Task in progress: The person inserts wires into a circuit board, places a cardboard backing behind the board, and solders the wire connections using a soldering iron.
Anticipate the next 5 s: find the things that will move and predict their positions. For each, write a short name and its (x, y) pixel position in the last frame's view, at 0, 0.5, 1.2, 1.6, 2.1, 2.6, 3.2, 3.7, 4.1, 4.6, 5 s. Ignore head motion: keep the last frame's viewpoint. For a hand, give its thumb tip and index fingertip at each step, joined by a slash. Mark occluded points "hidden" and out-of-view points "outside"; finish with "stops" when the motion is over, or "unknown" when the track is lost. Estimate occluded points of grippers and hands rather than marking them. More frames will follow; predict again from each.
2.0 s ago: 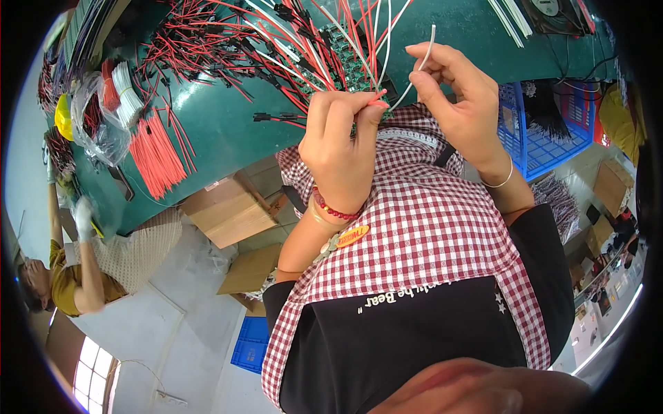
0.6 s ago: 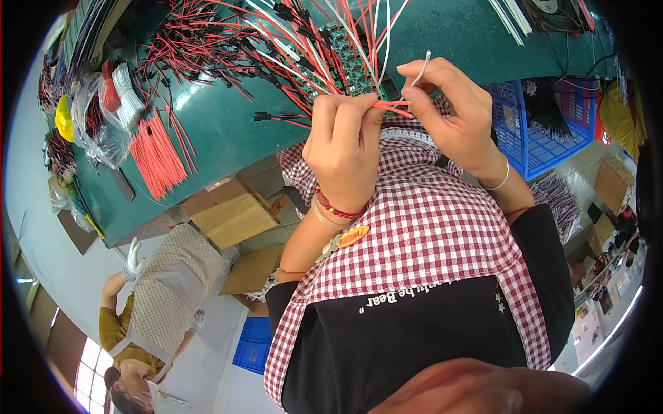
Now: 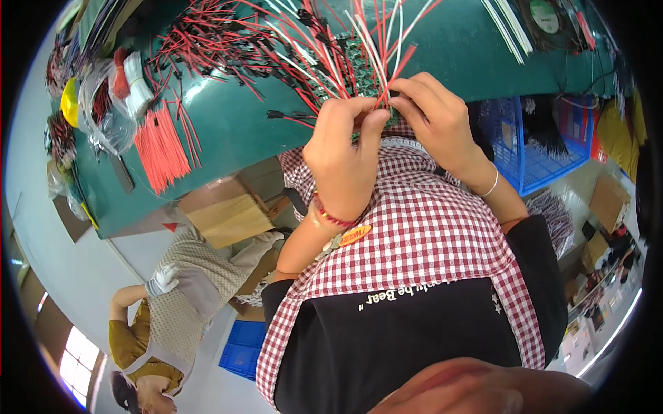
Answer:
green circuit board with red and white wires: (358, 75) (358, 75) (358, 75) (358, 75) (358, 75) (367, 99) (367, 97) (370, 103) stops
brown cardboard sheet: hidden outside outside outside outside outside outside hidden hidden (505, 125) (451, 91)
left hand: (376, 111)/(364, 98) (168, 130)/(166, 137) (196, 84)/(186, 88) (205, 47)/(196, 53) (309, 123)/(292, 92) (326, 106)/(310, 55) (331, 107)/(312, 56) (330, 115)/(317, 63) (307, 117)/(301, 89) (443, 197)/(435, 170) (320, 126)/(323, 131)
right hand: (395, 101)/(395, 85) (469, 93)/(460, 85) (493, 386)/(458, 391) (517, 365)/(487, 367) (493, 101)/(468, 104) (405, 73)/(388, 23) (397, 57)/(384, 17) unknown

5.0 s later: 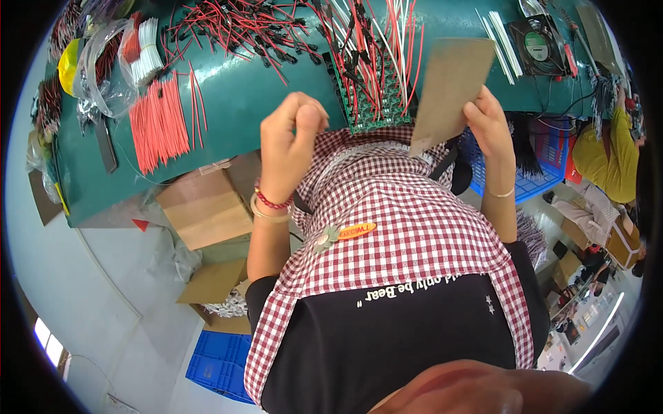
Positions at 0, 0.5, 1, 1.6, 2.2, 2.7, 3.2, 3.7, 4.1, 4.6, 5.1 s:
green circuit board with red and white wires: (373, 95) hidden hidden hidden hidden hidden hidden hidden hidden outside (384, 92)
brown cardboard sheet: (451, 91) (378, 72) (368, 74) (364, 73) (361, 75) (354, 79) (336, 46) (321, 4) (343, 19) (378, 23) (395, 100)
black perforated plastic tray: (336, 79) hidden hidden hidden hidden hidden hidden hidden hidden (323, 10) (332, 21)
left hand: (328, 111)/(328, 119) (356, 95)/(336, 96) (350, 80)/(346, 73) (345, 84)/(326, 93) (337, 84)/(317, 72) (331, 87)/(315, 75) (317, 54)/(301, 41) (305, 18)/outside (324, 35)/(319, 13) (349, 75)/(326, 23) (405, 121)/(417, 87)
right hand: (466, 102)/(452, 77) (409, 86)/(401, 65) (398, 81)/(399, 68) (395, 82)/(402, 63) (386, 81)/(392, 68) (380, 81)/(385, 68) (362, 41)/(362, 29) outside (387, 21)/outside (402, 22)/(396, 5) (419, 80)/(407, 64)

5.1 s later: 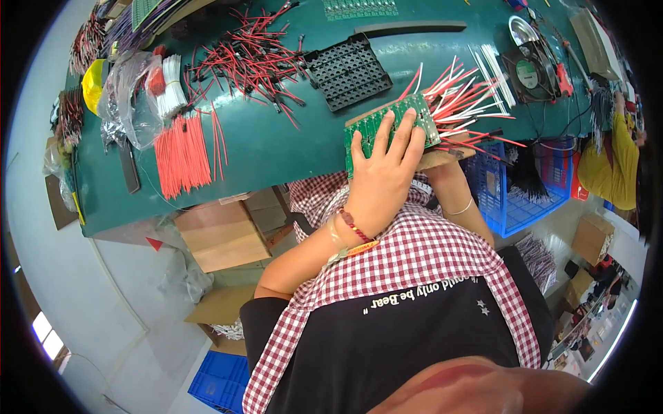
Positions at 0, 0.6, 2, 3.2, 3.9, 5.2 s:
green circuit board with red and white wires: (390, 132) (372, 143) (367, 137) (372, 140) (378, 138) (378, 138)
brown cardboard sheet: (399, 140) (348, 120) (334, 121) (342, 126) (343, 120) (343, 120)
long dark flat bar: (410, 27) (410, 27) (422, 77) (436, 77) stops
red and grey soldering iron: (580, 64) (580, 64) hidden hidden (422, 93) (430, 137)
left hand: (407, 159)/(417, 128) (399, 167)/(404, 146) (394, 157)/(399, 131) (401, 160)/(402, 136) (165, 146)/(159, 143) (336, 190)/(329, 190)
right hand: (420, 119)/(410, 105) (410, 159)/(398, 174) (433, 86)/(415, 74) (564, 90)/(564, 84) (409, 115)/(403, 89) (408, 173)/(417, 160)

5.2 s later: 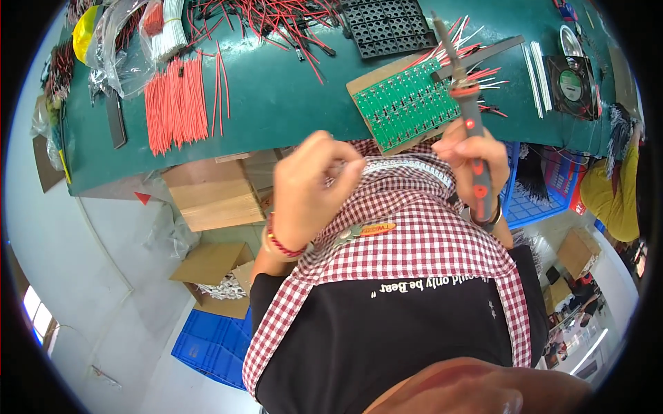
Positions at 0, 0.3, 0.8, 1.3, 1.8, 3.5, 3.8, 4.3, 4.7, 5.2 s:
red and grey soldering iron: (471, 119) (469, 149) (449, 143) (444, 144) (452, 149) (457, 145) (455, 145) (464, 138) (460, 140) (470, 137)
thin silver solder wire: hidden (326, 126) (328, 121) (328, 120) (330, 119) (354, 104) (359, 103) (368, 93) (369, 93) (378, 89)
left hand: (355, 160)/(347, 159) (299, 146)/(294, 149) (300, 145)/(293, 147) (303, 143)/(296, 143) (309, 141)/(302, 143) (342, 114)/(336, 117) (347, 117)/(341, 119) (354, 105)/(348, 107) (355, 104)/(350, 106) (363, 100)/(357, 103)
right hand: (438, 152)/(455, 142) (454, 161)/(457, 131) (429, 139)/(427, 118) (420, 140)/(419, 119) (428, 144)/(426, 122) (436, 135)/(433, 114) (436, 139)/(433, 117) (446, 133)/(441, 111) (443, 136)/(440, 114) (449, 131)/(449, 109)

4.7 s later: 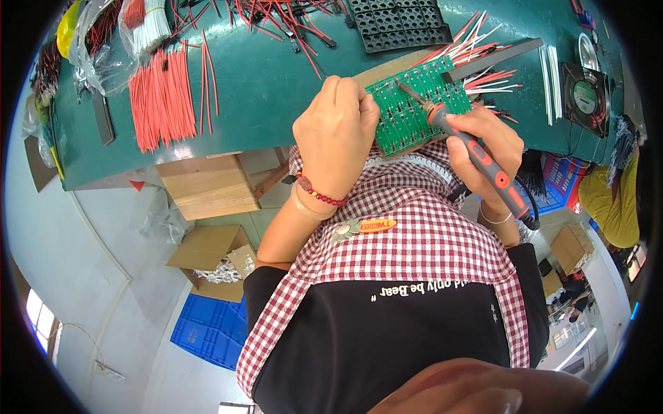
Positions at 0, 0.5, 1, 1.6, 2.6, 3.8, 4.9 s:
red and grey soldering iron: (472, 147) (483, 145) (482, 148) (488, 143) (495, 144) (494, 154) (495, 167)
thin silver solder wire: (379, 88) (388, 85) (397, 88) (407, 77) hidden hidden hidden
left hand: (361, 97)/(356, 100) (370, 93)/(364, 97) (381, 95)/(375, 98) (391, 81)/(384, 85) (410, 79)/(400, 80) (424, 77)/(418, 76) (417, 90)/(407, 86)
right hand: (454, 140)/(454, 117) (462, 135)/(465, 113) (462, 139)/(464, 119) (467, 132)/(471, 111) (476, 132)/(480, 111) (476, 138)/(481, 117) (475, 150)/(484, 132)

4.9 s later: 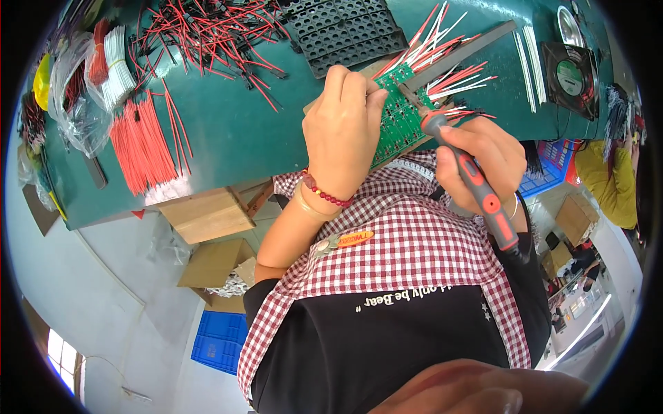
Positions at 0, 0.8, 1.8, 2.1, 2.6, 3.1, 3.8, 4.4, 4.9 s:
red and grey soldering iron: (466, 166) (460, 166) (485, 38) (478, 41) (474, 42) (473, 38) (481, 33) (477, 39) (476, 32)
thin silver solder wire: hidden (369, 95) (375, 89) (383, 86) (385, 85) hidden hidden hidden hidden
left hand: (380, 94)/(367, 93) (351, 106)/(344, 103) (361, 100)/(353, 100) (370, 97)/(361, 97) (374, 93)/(366, 96) (380, 102)/(370, 103) (387, 94)/(375, 96) (387, 94)/(377, 92) (390, 98)/(382, 92)
right hand: (444, 149)/(449, 131) (438, 153)/(444, 135) (493, 40)/(484, 34) (492, 45)/(484, 40) (487, 46)/(480, 40) (480, 42)/(469, 38) (486, 33)/(476, 29) (477, 31)/(470, 30) (481, 36)/(469, 32)

